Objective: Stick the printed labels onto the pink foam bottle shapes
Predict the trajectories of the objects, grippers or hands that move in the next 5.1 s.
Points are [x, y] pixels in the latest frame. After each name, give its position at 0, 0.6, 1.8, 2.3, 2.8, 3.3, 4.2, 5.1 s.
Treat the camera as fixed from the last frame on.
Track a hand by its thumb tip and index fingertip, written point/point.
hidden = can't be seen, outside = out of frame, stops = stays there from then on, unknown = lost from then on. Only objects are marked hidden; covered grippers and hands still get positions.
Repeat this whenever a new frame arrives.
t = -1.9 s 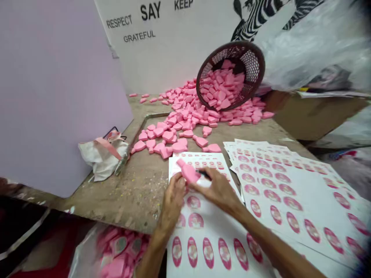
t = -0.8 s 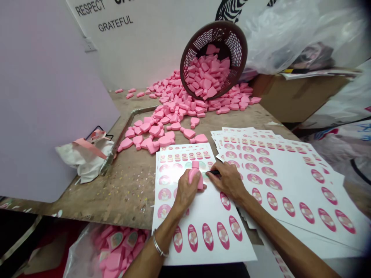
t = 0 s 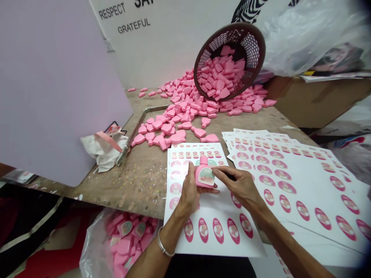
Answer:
black tweezers: [227, 175] [224, 173] [214, 133] [230, 156] [224, 160] [226, 159] [225, 164] [227, 162]
pink foam bottle: [210, 138] [210, 138] [206, 133] [202, 163] [208, 161] [206, 160] [205, 165] [202, 162]
left hand: [190, 161]/[211, 168] [194, 163]/[208, 169] [163, 189]/[165, 192] [208, 157]/[205, 161] [212, 156]/[210, 159] [210, 153]/[208, 158] [194, 154]/[211, 160] [204, 158]/[207, 160]
right hand: [214, 171]/[211, 169] [210, 170]/[209, 170] [208, 138]/[214, 133] [221, 157]/[221, 156] [220, 159]/[220, 162] [218, 158]/[224, 159] [212, 162]/[210, 160] [212, 162]/[215, 156]

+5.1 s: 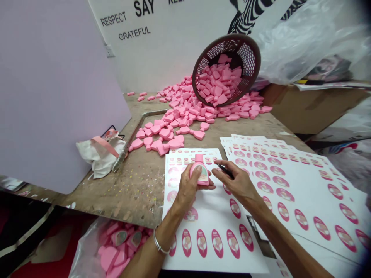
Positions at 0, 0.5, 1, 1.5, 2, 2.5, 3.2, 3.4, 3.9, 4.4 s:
black tweezers: [225, 170] [217, 160] [201, 134] [213, 162] [209, 168] [209, 168] [211, 174] [210, 174] [214, 167] [221, 187]
pink foam bottle: [200, 171] [168, 189] hidden hidden hidden hidden hidden hidden hidden hidden
pink foam bottle: [198, 134] [198, 134] [194, 133] [189, 171] [192, 172] [190, 171] [191, 174] [190, 175] [191, 177] [124, 257]
left hand: [202, 166]/[205, 168] [178, 195]/[176, 188] [147, 197]/[150, 204] [190, 165]/[192, 169] [195, 165]/[195, 169] [192, 164]/[192, 167] [179, 165]/[197, 170] [179, 164]/[196, 168] [202, 181]/[198, 176] [122, 241]/[127, 243]
right hand: [210, 170]/[213, 163] [206, 161]/[208, 156] [193, 137]/[201, 135] [208, 163]/[207, 163] [206, 167]/[208, 170] [203, 166]/[209, 168] [199, 172]/[197, 171] [198, 172]/[196, 172] [195, 172]/[202, 162] [213, 199]/[215, 180]

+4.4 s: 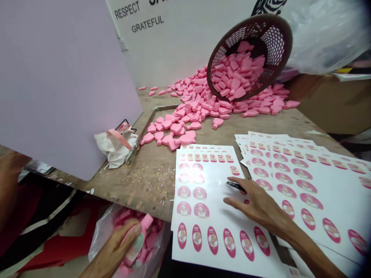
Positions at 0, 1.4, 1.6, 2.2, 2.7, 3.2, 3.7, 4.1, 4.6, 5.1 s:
black tweezers: [236, 186] hidden [301, 173] [245, 194] [296, 205] [257, 197] [253, 199] [251, 202] [262, 205] [257, 209]
pink foam bottle: [187, 140] [187, 140] [195, 144] [205, 193] [209, 190] [231, 201] [229, 200] [226, 201] [223, 196] [227, 200]
left hand: [136, 228]/[140, 230] [181, 141]/[183, 139] [189, 150]/[192, 145] [206, 186]/[208, 184] [216, 184]/[212, 185] [243, 198]/[236, 197] [238, 196]/[235, 195] [234, 196]/[233, 196] [230, 192]/[230, 191] [214, 184]/[235, 192]

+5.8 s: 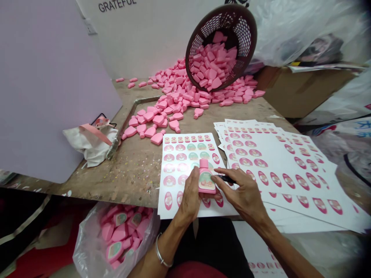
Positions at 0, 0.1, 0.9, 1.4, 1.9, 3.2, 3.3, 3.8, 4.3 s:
black tweezers: [225, 179] [226, 179] [163, 138] [159, 136] [219, 165] [209, 175] [209, 176] [209, 176] [221, 179]
pink foam bottle: [157, 138] [157, 138] [157, 138] [157, 138] [156, 140] [193, 185] stops
left hand: [201, 169]/[212, 173] [212, 175]/[212, 175] unknown
right hand: [213, 177]/[215, 170] [215, 175]/[221, 165] [164, 144]/[161, 137] [160, 139]/[155, 135] [211, 166]/[209, 165] [206, 175]/[207, 176] [207, 175]/[208, 176] [204, 176]/[208, 177] [207, 175]/[209, 172]

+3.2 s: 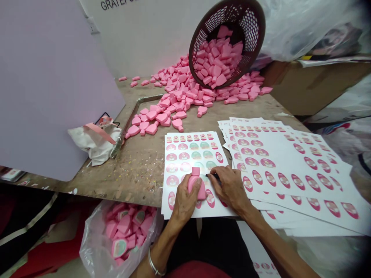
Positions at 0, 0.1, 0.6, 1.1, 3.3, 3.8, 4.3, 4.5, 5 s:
black tweezers: [214, 175] [214, 175] [213, 176] [226, 180] hidden hidden [206, 183] [210, 184] [197, 195]
pink foam bottle: [133, 130] [133, 130] [133, 130] [133, 130] hidden [153, 150] [152, 159] [157, 161] [180, 190]
left hand: [200, 179]/[201, 180] [200, 179]/[200, 179] [200, 179]/[200, 178] [184, 175]/[196, 176] [141, 116]/[141, 114] [158, 129]/[159, 126] [153, 164]/[149, 159] [154, 167]/[154, 167] [175, 183]/[181, 178]

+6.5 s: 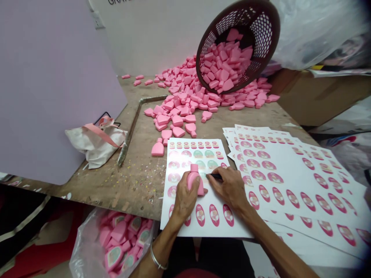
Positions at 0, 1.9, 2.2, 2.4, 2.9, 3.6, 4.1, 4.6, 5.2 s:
black tweezers: [215, 176] [210, 184] [213, 178] [208, 180] [239, 177] [231, 176] [251, 179] [233, 180] [234, 169]
pink foam bottle: [195, 181] [188, 197] hidden hidden hidden hidden hidden hidden hidden
pink foam bottle: [158, 148] [158, 148] [158, 148] [158, 148] [175, 163] [210, 176] [208, 175] [208, 178] [206, 182]
left hand: [201, 176]/[199, 175] [191, 188]/[194, 194] [123, 231]/[122, 230] [149, 170]/[145, 167] [178, 156]/[181, 158] [216, 171]/[214, 172] [211, 168]/[213, 171] [196, 167]/[213, 172] [217, 187]/[213, 176]
right hand: [209, 175]/[213, 176] [195, 191]/[199, 174] [203, 178]/[204, 173] [198, 181]/[199, 176] [232, 174]/[232, 175] [224, 174]/[226, 175] [235, 174]/[238, 178] [219, 176]/[223, 178] [214, 175]/[225, 169]

